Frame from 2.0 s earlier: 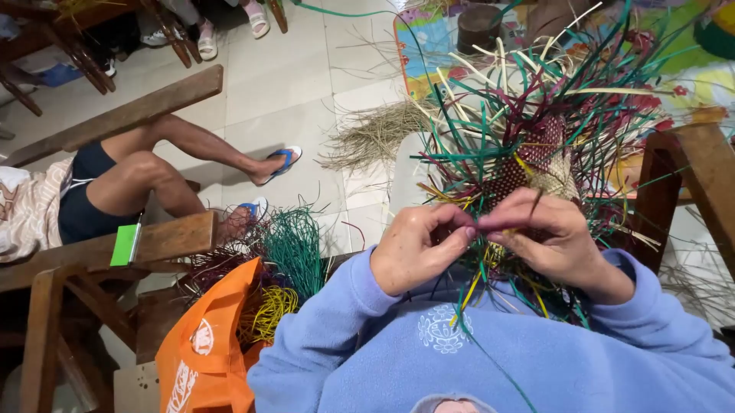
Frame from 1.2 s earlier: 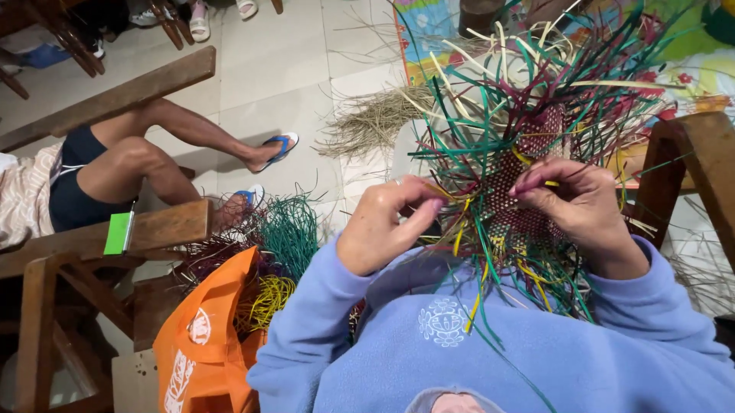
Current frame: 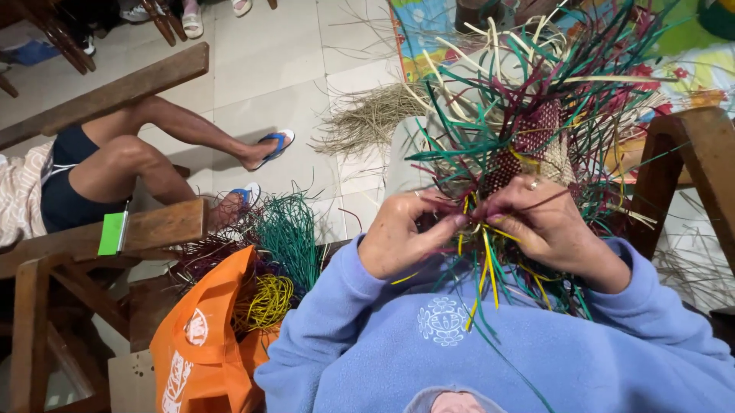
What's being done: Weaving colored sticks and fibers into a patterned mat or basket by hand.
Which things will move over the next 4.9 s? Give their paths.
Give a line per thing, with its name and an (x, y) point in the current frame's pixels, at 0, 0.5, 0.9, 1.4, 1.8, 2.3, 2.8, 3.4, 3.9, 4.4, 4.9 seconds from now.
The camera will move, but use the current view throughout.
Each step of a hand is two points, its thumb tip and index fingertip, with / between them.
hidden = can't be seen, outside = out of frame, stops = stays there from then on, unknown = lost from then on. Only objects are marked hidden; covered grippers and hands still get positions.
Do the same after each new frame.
woven mat with loose colored strands: (517, 168) (515, 168) (515, 166) (508, 165) (503, 160) (504, 159) (506, 158) (505, 157) (507, 158) (508, 158) (515, 158)
left hand: (466, 222)/(464, 213) (476, 200)/(471, 192) (475, 206)/(474, 197) (477, 204)/(465, 188) (482, 205)/(469, 189) (483, 205)/(468, 183) (485, 205)/(467, 191) (482, 214)/(464, 199) (483, 216)/(469, 196) (480, 214)/(467, 196) (476, 210)/(469, 202)
right hand: (482, 220)/(483, 217) (492, 215)/(493, 210) (505, 198)/(505, 191) (498, 188)/(497, 187) (490, 194)/(490, 192) (484, 198)/(485, 193) (480, 199)/(483, 196) (498, 214)/(485, 206) (490, 203)/(485, 200) stops

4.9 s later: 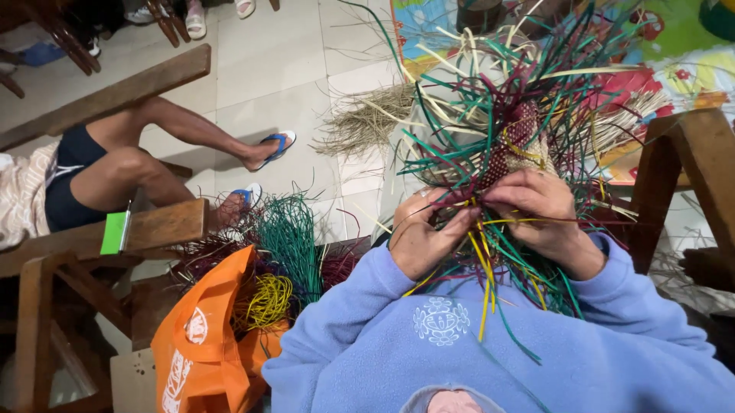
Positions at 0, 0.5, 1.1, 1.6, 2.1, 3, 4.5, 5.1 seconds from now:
right hand: (489, 200)/(488, 200) (490, 219)/(488, 216) (485, 202)/(484, 196) (486, 200)/(486, 196) (485, 202)/(486, 196) (484, 205)/(487, 194) (495, 198)/(488, 200) (483, 210)/(482, 202)

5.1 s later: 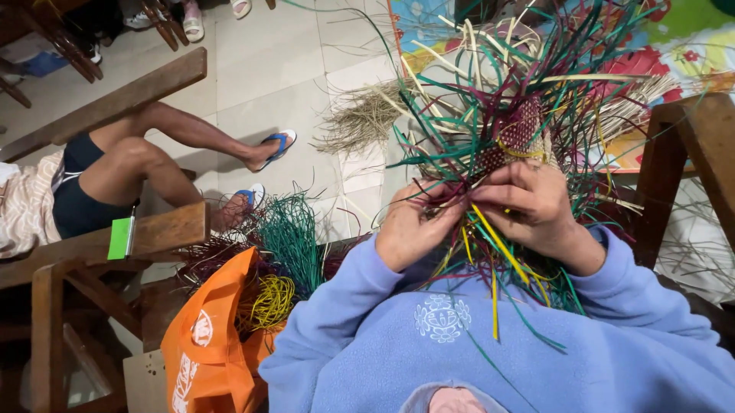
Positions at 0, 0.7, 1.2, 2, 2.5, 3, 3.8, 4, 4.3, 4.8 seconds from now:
woven mat with loose colored strands: (513, 149) (514, 148) (509, 151) (505, 163) (510, 164) (498, 152) stops
left hand: (470, 204)/(466, 200) (472, 203)/(469, 198) (467, 203)/(467, 204) (459, 201)/(452, 199) (460, 200)/(454, 203) (432, 189)/(441, 187) (450, 200)/(447, 196) (446, 198)/(446, 193) (438, 191)/(433, 206) (446, 195)/(454, 190)
right hand: (477, 206)/(476, 198) (483, 200)/(480, 202) (481, 198)/(486, 175) (445, 230)/(447, 226) (444, 247)/(441, 236) (475, 202)/(470, 188) (453, 188)/(450, 182) (448, 185)/(453, 185) (444, 192)/(445, 183) (464, 183)/(442, 184)

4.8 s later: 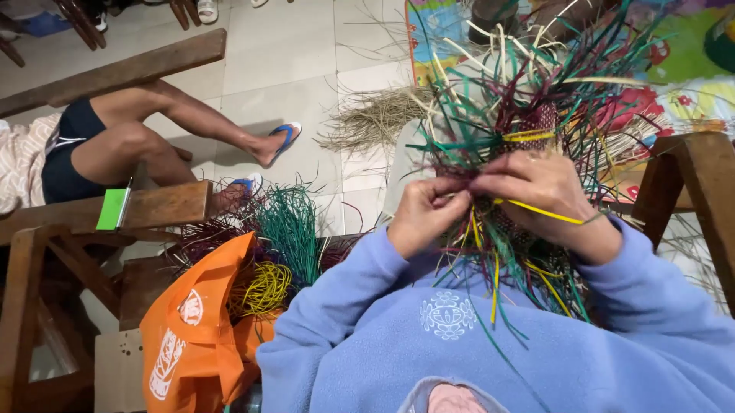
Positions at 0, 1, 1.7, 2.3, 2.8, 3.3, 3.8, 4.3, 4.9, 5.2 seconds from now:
left hand: (469, 196)/(476, 193) (468, 192)/(473, 182) (476, 197)/(472, 193) (473, 194)/(472, 188) (480, 191)/(477, 189) (472, 195)/(482, 186) (476, 192)/(480, 187) (482, 193)/(475, 185) (481, 198)/(486, 190) (483, 201)/(477, 186)
right hand: (496, 184)/(473, 183) (490, 189)/(481, 177) (487, 190)/(482, 182) (486, 218)/(482, 202) (507, 204)/(494, 202) (478, 187)/(487, 171) (481, 186)/(484, 180) (484, 213)/(489, 208) (485, 209)/(494, 201) (485, 224)/(497, 195)

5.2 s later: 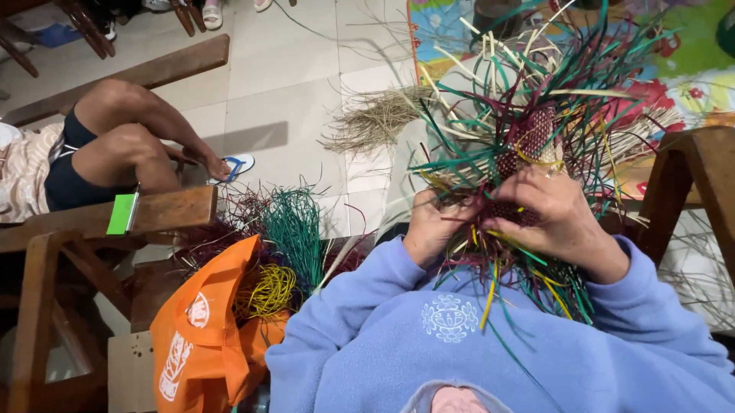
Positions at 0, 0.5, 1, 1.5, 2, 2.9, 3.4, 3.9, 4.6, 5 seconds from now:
woven mat with loose colored strands: (524, 156) (525, 155) (526, 155) (525, 158) (532, 176) (526, 164) (523, 162) stops
left hand: (482, 202)/(477, 186) (478, 204)/(470, 190) (477, 194)/(472, 188) (476, 195)/(471, 186) (477, 201)/(473, 190) (474, 191)/(472, 195) (483, 191)/(481, 190) (487, 194)/(479, 196) (481, 192)/(476, 197) (463, 204)/(459, 196)
right hand: (484, 226)/(495, 196) (486, 198)/(480, 186) (478, 196)/(487, 190) (471, 210)/(481, 200) (425, 257)/(418, 242) (492, 206)/(501, 190) (493, 208)/(494, 195) (490, 197)/(492, 193) (489, 200)/(489, 195) (485, 200)/(479, 200)

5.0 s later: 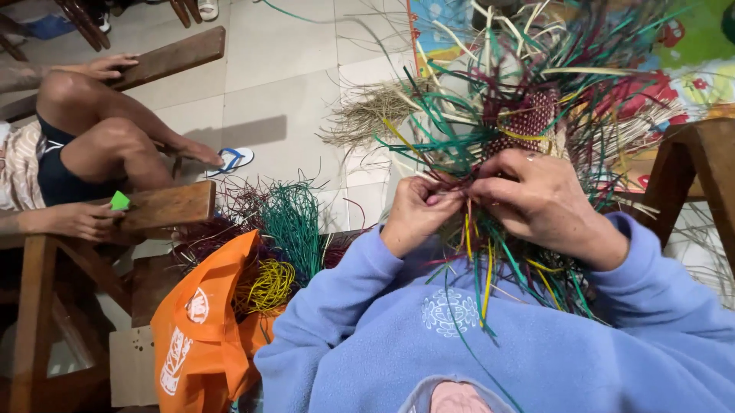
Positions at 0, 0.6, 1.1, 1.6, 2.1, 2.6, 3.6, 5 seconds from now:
woven mat with loose colored strands: (526, 149) (525, 154) (516, 162) (522, 153) (525, 149) (525, 147) (522, 152) (524, 144)
left hand: (463, 198)/(459, 190) (459, 196)/(457, 194) (465, 194)/(467, 186) (460, 190)/(462, 200) (457, 190)/(466, 190) (458, 183)/(454, 169) (460, 187)/(467, 180) (473, 191)/(460, 190)
right hand: (484, 194)/(479, 195) (468, 194)/(470, 188) (519, 209)/(522, 173) (480, 181)/(469, 173) (464, 186)/(470, 177) (467, 183)/(471, 172) (469, 179)/(472, 171) (475, 179)/(470, 178)

